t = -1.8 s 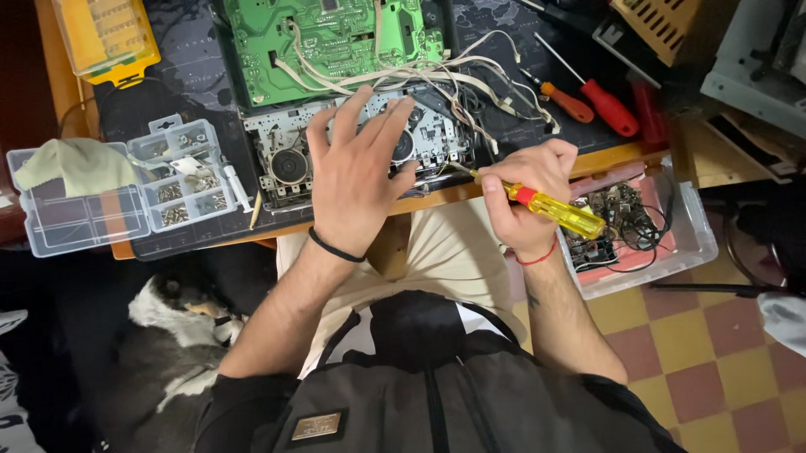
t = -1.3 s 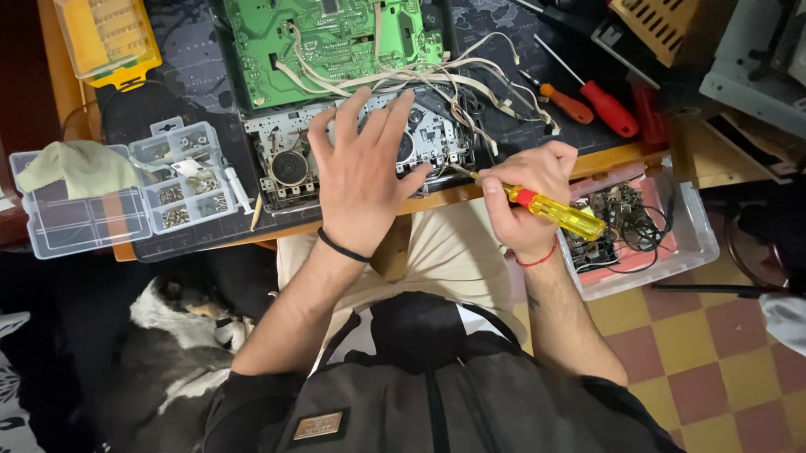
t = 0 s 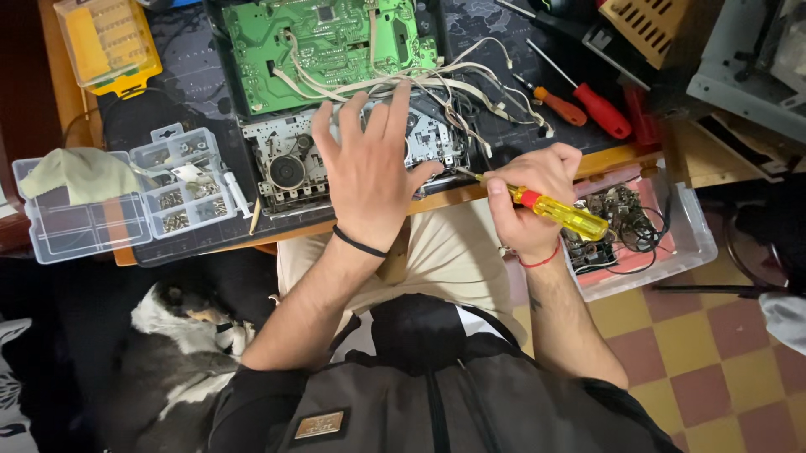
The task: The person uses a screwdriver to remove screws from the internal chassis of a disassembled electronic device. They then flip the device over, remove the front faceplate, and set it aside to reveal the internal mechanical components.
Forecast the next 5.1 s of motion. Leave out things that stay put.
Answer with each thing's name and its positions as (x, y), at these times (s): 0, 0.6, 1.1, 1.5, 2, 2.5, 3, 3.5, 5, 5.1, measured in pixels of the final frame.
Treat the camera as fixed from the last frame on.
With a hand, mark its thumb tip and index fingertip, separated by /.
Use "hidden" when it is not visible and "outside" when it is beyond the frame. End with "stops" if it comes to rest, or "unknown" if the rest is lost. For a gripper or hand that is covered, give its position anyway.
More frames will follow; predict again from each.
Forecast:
yellow-handled screwdriver: (542, 204) (528, 200) (526, 202) (525, 204) (476, 222) (442, 229) (440, 231) (441, 235) (395, 233) (397, 228)
left hand: (440, 173)/(403, 81) (441, 168)/(405, 89) (437, 178)/(404, 92) (425, 162)/(404, 97) (311, 164)/(303, 132) (329, 220)/(305, 153) (329, 200)/(320, 168) (341, 202)/(312, 160) (316, 207)/(323, 206) (321, 209)/(322, 207)
right hand: (493, 174)/(487, 187) (481, 171)/(477, 183) (478, 170)/(477, 182) (477, 175)/(475, 190) (419, 205)/(417, 194) (387, 206)/(388, 207) (386, 209)/(389, 207) (386, 219)/(385, 214) (340, 211)/(339, 207) (346, 209)/(345, 204)

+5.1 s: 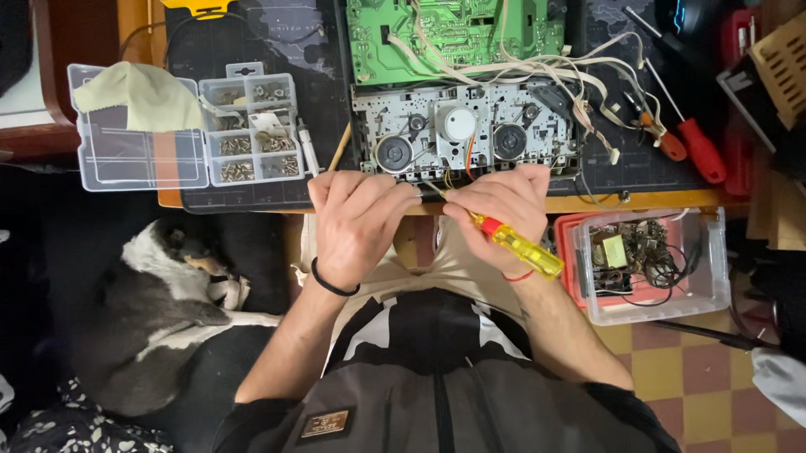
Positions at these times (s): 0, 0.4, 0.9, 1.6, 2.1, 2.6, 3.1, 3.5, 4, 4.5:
yellow-handled screwdriver: (502, 234) (522, 223) (516, 221) (543, 229) (544, 231) (546, 236) (546, 241) (546, 242) (542, 244) (554, 237)
left hand: (415, 194)/(417, 192) (419, 195)/(418, 193) (418, 197)/(416, 196) (424, 161)/(411, 181) (422, 158)/(414, 182) (419, 179)/(423, 163) (425, 200)/(431, 181) (423, 201)/(426, 188) (427, 208)/(429, 195) (424, 206)/(421, 197)
right hand: (450, 202)/(447, 196) (464, 188)/(461, 189) (462, 183)/(455, 178) (483, 190)/(480, 198) (486, 193)/(479, 198) (485, 201)/(481, 204) (487, 206)/(481, 209) (485, 208)/(480, 211) (481, 208)/(479, 211) (490, 198)/(486, 199)

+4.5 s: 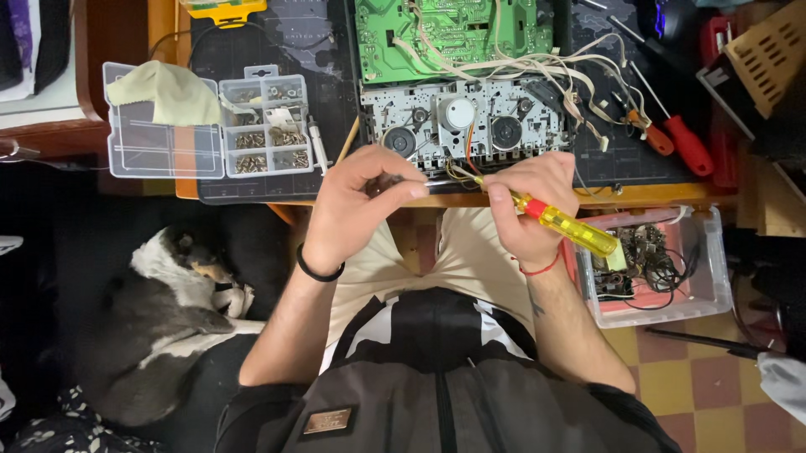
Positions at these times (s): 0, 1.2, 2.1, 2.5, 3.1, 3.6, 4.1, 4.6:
yellow-handled screwdriver: (549, 216) (520, 189) (507, 196) (498, 201) (494, 200) (494, 198) (488, 203) (479, 199)
left hand: (426, 188)/(424, 179) (415, 176)/(414, 181) (411, 176)/(418, 180) (397, 183)/(386, 170) (392, 185)/(390, 186) stops
right hand: (488, 181)/(484, 184) (463, 164)/(462, 166) (448, 175)/(451, 178) (439, 179)/(438, 182) (434, 178)/(435, 183) (433, 177)/(434, 180) (428, 184)/(427, 186) (420, 180)/(422, 183)

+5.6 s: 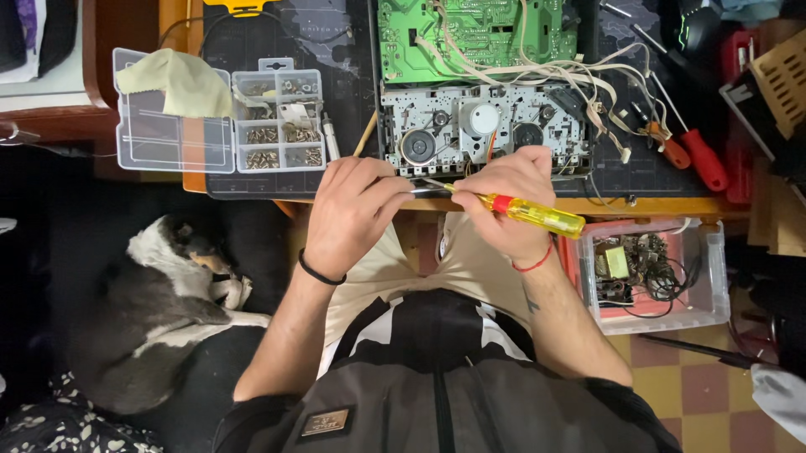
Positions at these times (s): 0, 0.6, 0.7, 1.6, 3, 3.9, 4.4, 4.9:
yellow-handled screwdriver: (518, 209) (507, 217) (492, 217) (489, 204) (519, 217) (503, 217) (502, 214) (560, 218)
left hand: (411, 191)/(406, 189) (399, 194)/(398, 191) (399, 194)/(400, 192) (393, 185)/(404, 193) (387, 165)/(386, 150) (390, 177)/(386, 158) (398, 168)/(392, 154) (381, 152)/(383, 141)
right hand: (452, 189)/(454, 188) (446, 195)/(445, 192) (432, 193)/(432, 193) (430, 186)/(432, 185) (460, 196)/(461, 195) (454, 193)/(451, 193) (457, 191)/(455, 194) (500, 191)/(494, 185)

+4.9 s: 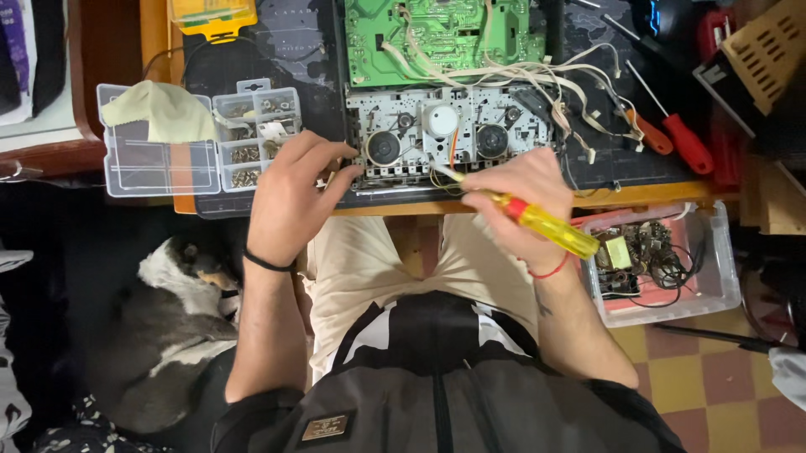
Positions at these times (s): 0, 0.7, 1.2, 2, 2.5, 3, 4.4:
yellow-handled screwdriver: (529, 215) (537, 207) (531, 209) (589, 173) (593, 144) (641, 149) (621, 167)
metal cassette deck mechanism: (452, 130) (459, 133) (460, 132) (460, 134) (459, 132) (456, 130) (478, 140)
left hand: (354, 163)/(354, 152) (447, 175)/(466, 80) (448, 164)/(465, 81) (443, 166)/(463, 109) (441, 166)/(465, 100) (435, 163)/(463, 96) (555, 187)/(580, 181)
right hand: (468, 192)/(462, 188) (509, 184)/(521, 164) (510, 180)/(516, 177) (571, 139)/(576, 126) (563, 110)/(589, 101) (633, 98)/(611, 90) (657, 195)/(639, 178)

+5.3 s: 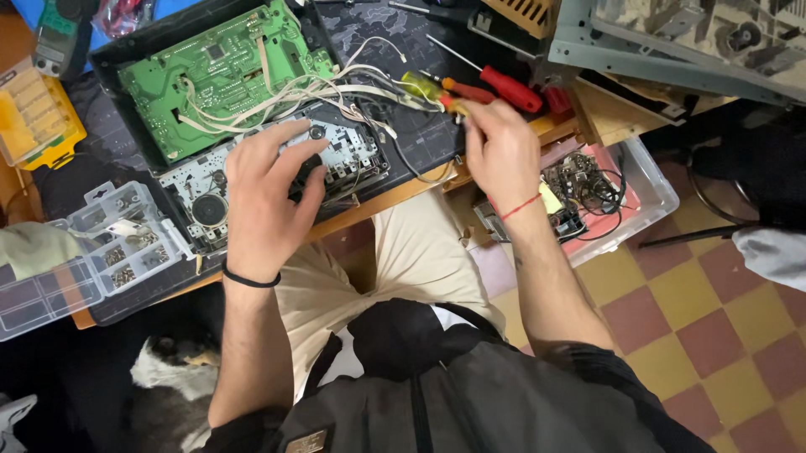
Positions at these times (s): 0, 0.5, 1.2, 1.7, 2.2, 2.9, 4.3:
yellow-handled screwdriver: (441, 98) (433, 127) (415, 104) (399, 112) stops
left hand: (319, 166)/(326, 146) (433, 178)/(433, 134) (413, 189)/(415, 180) (278, 211)/(238, 140) (282, 211)/(233, 127) (269, 200)/(230, 129) (269, 203)/(229, 134)
right hand: (472, 120)/(456, 102) (463, 144)/(454, 136) (460, 114)/(457, 104) (297, 213)/(294, 197) (291, 244)/(284, 227) (312, 218)/(325, 199) (309, 189)/(309, 162)

